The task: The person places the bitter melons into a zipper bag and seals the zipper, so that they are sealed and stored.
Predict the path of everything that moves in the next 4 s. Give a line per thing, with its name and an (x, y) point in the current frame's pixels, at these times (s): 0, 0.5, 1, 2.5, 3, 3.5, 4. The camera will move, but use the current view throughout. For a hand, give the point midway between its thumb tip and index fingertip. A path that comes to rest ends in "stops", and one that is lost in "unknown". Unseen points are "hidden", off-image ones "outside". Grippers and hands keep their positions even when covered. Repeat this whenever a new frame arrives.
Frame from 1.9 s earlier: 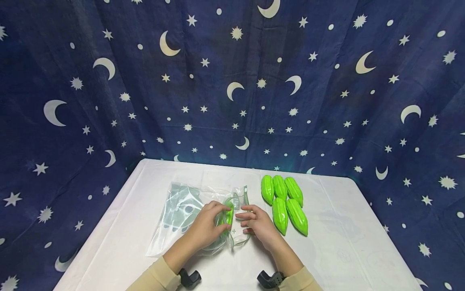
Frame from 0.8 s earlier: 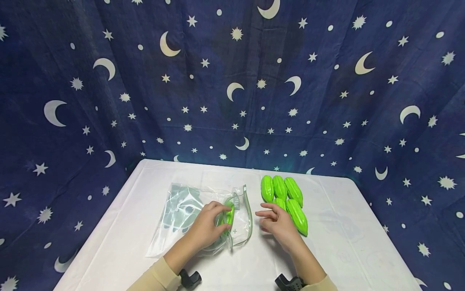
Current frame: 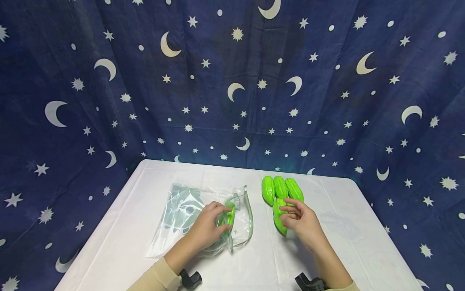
right hand: (284, 209) (297, 209) (306, 208) (305, 209) (304, 213) stops

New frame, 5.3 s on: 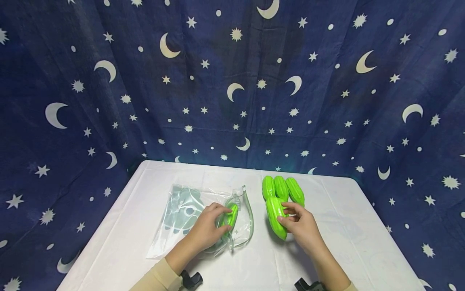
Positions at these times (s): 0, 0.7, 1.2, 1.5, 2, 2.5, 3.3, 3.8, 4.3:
green bitter melon: (276, 217) (259, 218) (251, 220) (247, 220) (244, 220) (242, 221) (240, 221) (238, 222) (237, 223)
right hand: (281, 212) (263, 212) (255, 213) (251, 214) (250, 215) stops

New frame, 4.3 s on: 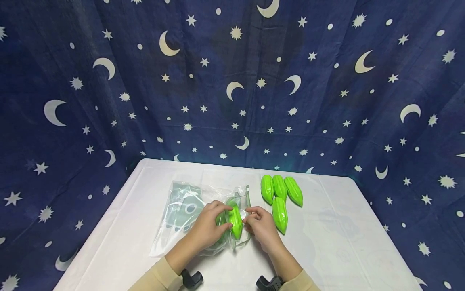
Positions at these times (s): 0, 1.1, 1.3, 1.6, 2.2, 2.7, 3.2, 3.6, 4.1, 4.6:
green bitter melon: (235, 221) (228, 222) stops
right hand: (247, 215) (241, 221) (240, 222) (244, 219) (250, 216) (257, 212) (270, 206) (282, 202) (289, 203) (288, 205)

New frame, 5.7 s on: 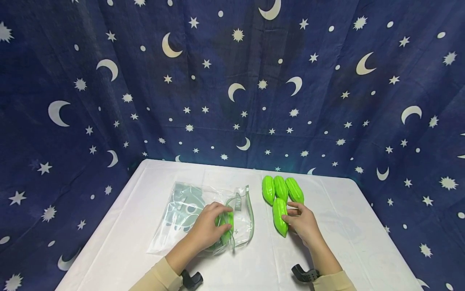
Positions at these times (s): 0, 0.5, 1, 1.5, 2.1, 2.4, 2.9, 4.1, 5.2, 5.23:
green bitter melon: (280, 217) (277, 218) (269, 220) (260, 220) (250, 220) (246, 221) (242, 221) (238, 222) (226, 223) (226, 223)
right hand: (287, 211) (284, 213) (274, 214) (265, 214) (254, 214) (250, 214) (247, 215) (246, 220) (241, 222) (241, 223)

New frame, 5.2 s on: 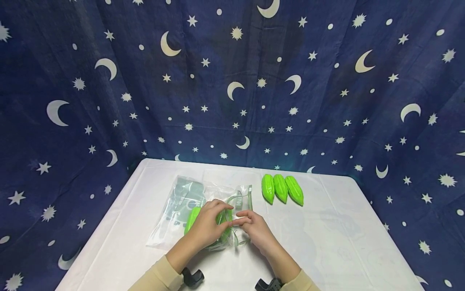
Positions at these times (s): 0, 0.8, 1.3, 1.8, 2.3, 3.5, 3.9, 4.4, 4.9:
right hand: (240, 221) (246, 218) (250, 216) (259, 212) (271, 206) (293, 194) (298, 190) (302, 187) (302, 184)

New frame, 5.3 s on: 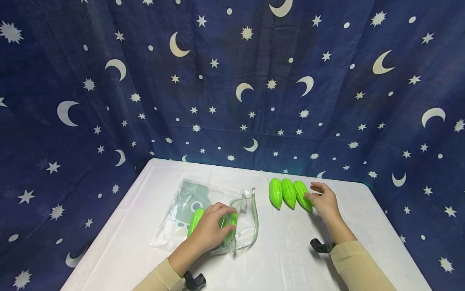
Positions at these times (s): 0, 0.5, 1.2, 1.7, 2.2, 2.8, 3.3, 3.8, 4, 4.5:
green bitter melon: (303, 196) (303, 195) (303, 197) (304, 199) (304, 201) (299, 205) (291, 208) (281, 211) (277, 213) (267, 218)
right hand: (311, 189) (309, 190) (309, 194) (310, 195) (310, 197) (304, 199) (296, 202) (286, 206) (281, 208) (271, 213)

